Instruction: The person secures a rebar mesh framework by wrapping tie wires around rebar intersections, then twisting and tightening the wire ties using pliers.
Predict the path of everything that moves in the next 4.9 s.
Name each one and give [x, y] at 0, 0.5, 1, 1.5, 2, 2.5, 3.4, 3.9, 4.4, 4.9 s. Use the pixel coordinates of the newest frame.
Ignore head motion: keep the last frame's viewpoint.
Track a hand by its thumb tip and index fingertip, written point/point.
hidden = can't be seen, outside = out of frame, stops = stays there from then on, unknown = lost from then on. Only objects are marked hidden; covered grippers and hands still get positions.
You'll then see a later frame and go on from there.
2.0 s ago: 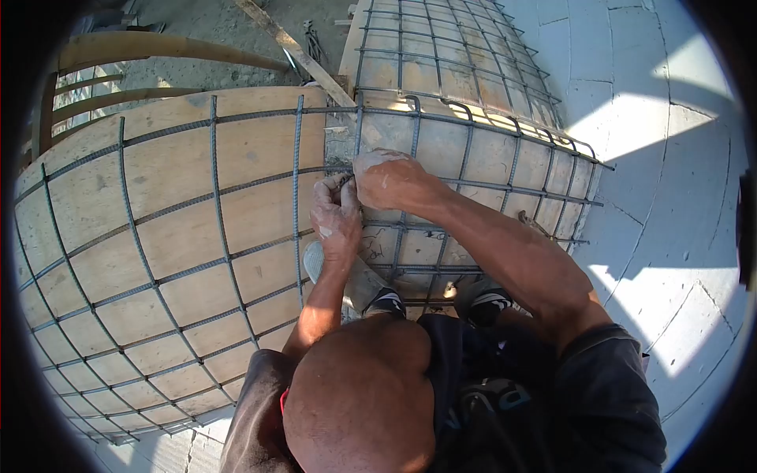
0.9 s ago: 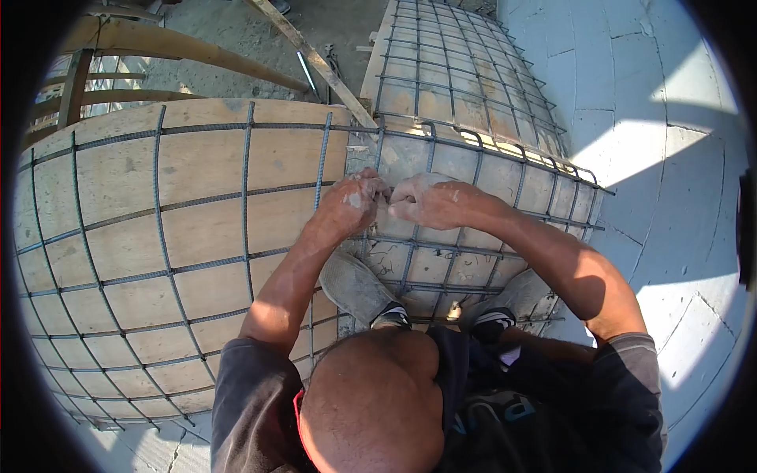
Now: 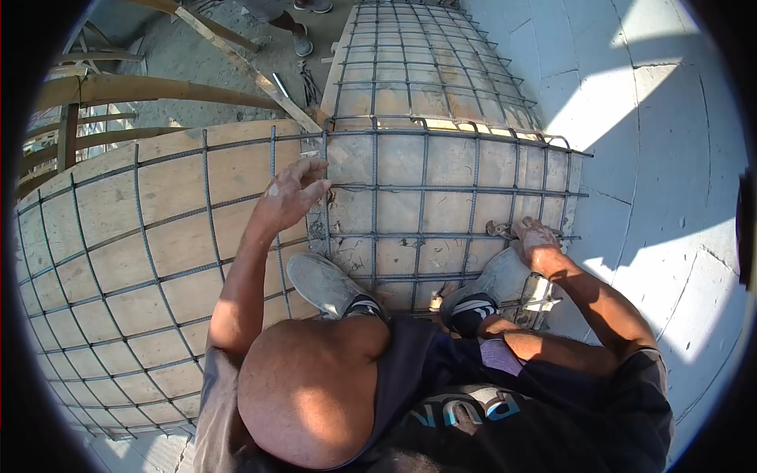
metal pliers with yellow bands: [513, 239] [516, 204] [424, 168] [343, 193] [335, 177] [366, 165] [357, 191] [357, 187] [359, 170] [359, 185]
right hand: [516, 245]/[519, 228] [499, 207]/[510, 206] [418, 181]/[421, 172] [363, 209]/[352, 190] [346, 210]/[339, 187] [382, 150]/[381, 141] [380, 217]/[378, 198] [384, 210]/[373, 196] [372, 180]/[385, 156] [371, 200]/[400, 192]

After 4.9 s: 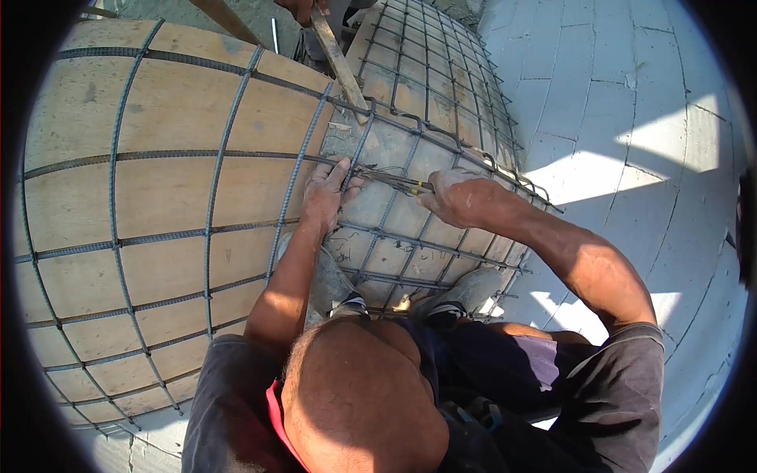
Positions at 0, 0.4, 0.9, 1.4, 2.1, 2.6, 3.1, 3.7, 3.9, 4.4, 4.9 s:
metal pliers with yellow bands: [408, 186] [408, 204] [409, 195] [415, 192] [421, 187] [416, 193] [412, 179] [410, 187] [411, 188] [398, 210] [414, 209]
left hand: [346, 161]/[349, 161] [346, 161]/[349, 160] [344, 161]/[348, 162] [342, 160]/[348, 161] [335, 182]/[332, 178] [364, 189]/[379, 194] [374, 194]/[385, 205] [374, 190]/[385, 204] [377, 188]/[388, 204] [346, 167]/[386, 213] [375, 163]/[392, 177]
right hand: [423, 206]/[447, 206] [415, 230]/[430, 217] [430, 229]/[420, 209] [431, 223]/[417, 198] [438, 218]/[431, 194] [436, 220]/[424, 196] [437, 205]/[422, 184] [438, 194]/[439, 188] [429, 192]/[440, 192] [390, 233]/[400, 252] [406, 237]/[424, 205]

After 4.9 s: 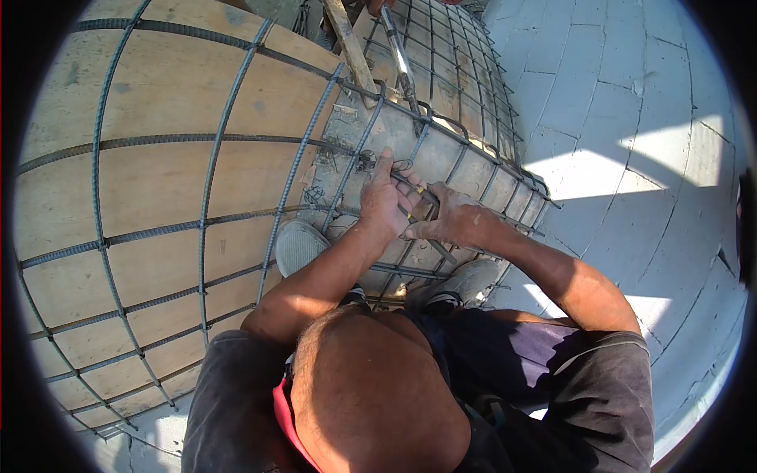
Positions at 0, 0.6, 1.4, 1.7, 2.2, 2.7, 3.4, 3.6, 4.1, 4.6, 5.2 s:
metal pliers with yellow bands: [421, 201] [425, 182] [424, 175] [426, 184] [427, 190] [418, 212] [407, 219] [419, 208] [424, 198] [421, 209] [423, 222]
left hand: [383, 150]/[399, 166] [387, 145]/[403, 149] [391, 144]/[405, 149] [392, 147]/[410, 156] [393, 149]/[408, 163] [389, 162]/[411, 180] [386, 170]/[406, 183] [394, 159]/[402, 181] [394, 156]/[407, 172] [394, 162]/[410, 182] [391, 158]/[397, 182]
right hand: [413, 230]/[430, 196] [442, 203]/[437, 170] [446, 205]/[432, 189] [441, 214]/[430, 199] [443, 213]/[451, 186] [422, 219]/[415, 247] [406, 225]/[405, 250] [415, 226]/[412, 246] [442, 225]/[446, 198] [420, 218]/[431, 240] [415, 243]/[422, 249]

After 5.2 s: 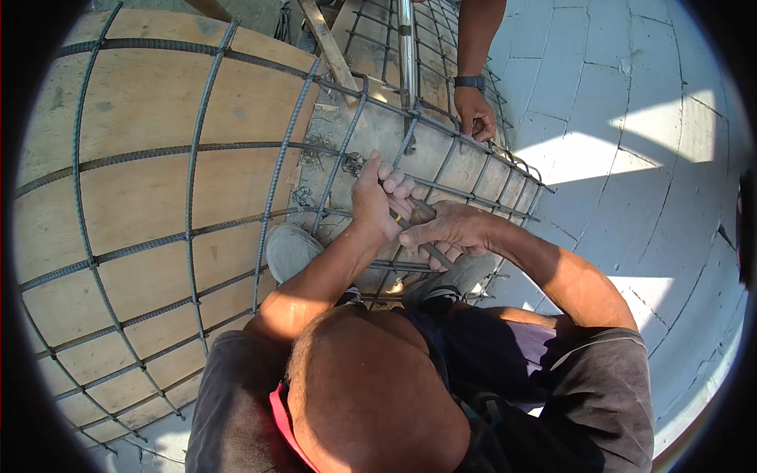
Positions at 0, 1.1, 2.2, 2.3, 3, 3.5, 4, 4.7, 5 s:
metal pliers with yellow bands: [410, 215] [411, 197] [396, 217] [411, 222] [484, 249] [525, 275] stops
thin tie wire: [351, 163] [354, 160] [341, 166] [348, 170] [340, 152] [340, 152] hidden hidden hidden
short tie wire piece: hidden hidden hidden hidden [423, 237] [448, 216] [491, 251] [467, 247] [468, 244]
left hand: [373, 153]/[381, 176] [378, 146]/[389, 163] [367, 166]/[382, 173] [383, 175]/[398, 179] [450, 246]/[450, 246] [456, 235]/[425, 239] [493, 261]/[467, 252] [448, 263]/[448, 249] [452, 254]/[444, 242]
right hand: [403, 237]/[412, 244] [405, 219]/[433, 224] [403, 221]/[400, 254] [416, 226]/[415, 246] [510, 272]/[504, 286] [492, 262]/[493, 254] [500, 267]/[497, 253] [479, 269]/[477, 260] [487, 251]/[479, 246]

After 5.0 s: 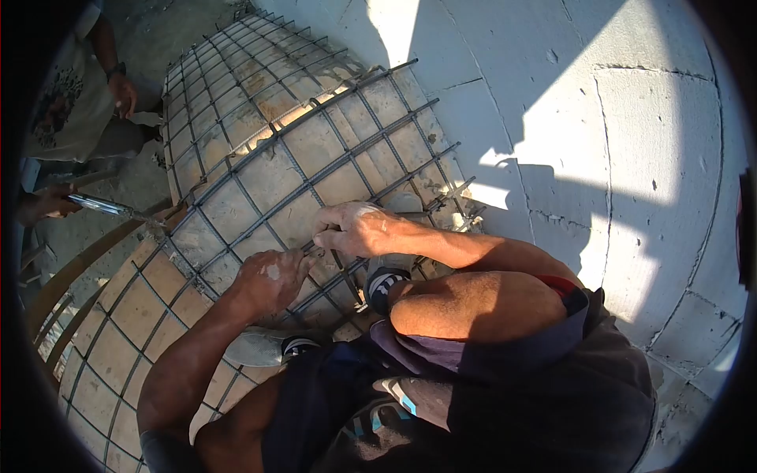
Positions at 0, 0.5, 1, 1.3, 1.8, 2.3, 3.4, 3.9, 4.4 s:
short tie wire piece: [310, 247] [317, 240] [325, 221] [327, 218] [324, 230] [334, 230] [312, 193] [321, 225] [317, 228]
left hand: [305, 269]/[297, 262] [313, 253]/[302, 251] [314, 236]/[304, 233] [309, 226]/[297, 236] [316, 230]/[299, 244] [322, 252]/[313, 241] [302, 213]/[295, 215] [326, 245]/[330, 259] [317, 240]/[343, 261]
right hand: [321, 241]/[323, 235] [328, 241]/[330, 232] [323, 202]/[327, 205] [326, 198]/[330, 207] [323, 220]/[335, 226] [342, 247]/[349, 254] [333, 184]/[327, 206] [330, 222]/[334, 218] [321, 222]/[312, 215]

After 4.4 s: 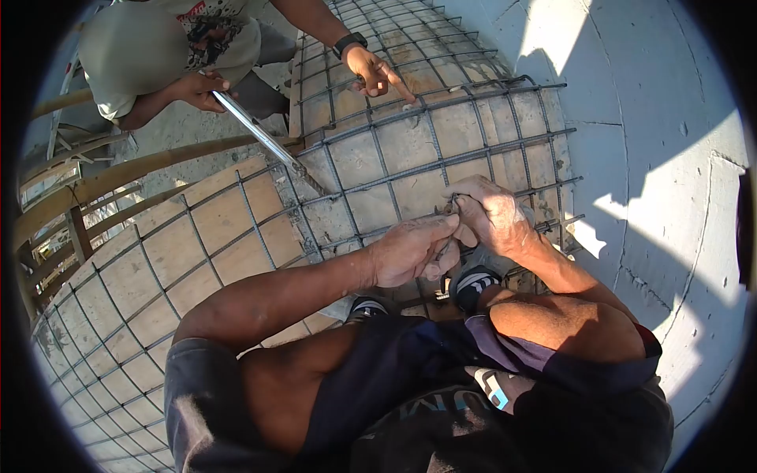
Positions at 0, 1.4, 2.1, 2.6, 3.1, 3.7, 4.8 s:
short tie wire piece: [454, 205] [448, 207] [448, 188] [452, 205] [520, 168] [493, 164] [490, 157]
left hand: [451, 215]/[466, 244] [444, 219]/[432, 230] [423, 193]/[422, 184] [438, 208]/[439, 224] [458, 159]/[444, 155] [469, 139]/[460, 132] [491, 145]/[478, 140]
right hand: [460, 201]/[453, 191] [455, 208]/[466, 211] [464, 191]/[469, 215] [465, 211]/[466, 207] [537, 177]/[538, 178] [502, 160]/[497, 166] [501, 158]/[495, 160]

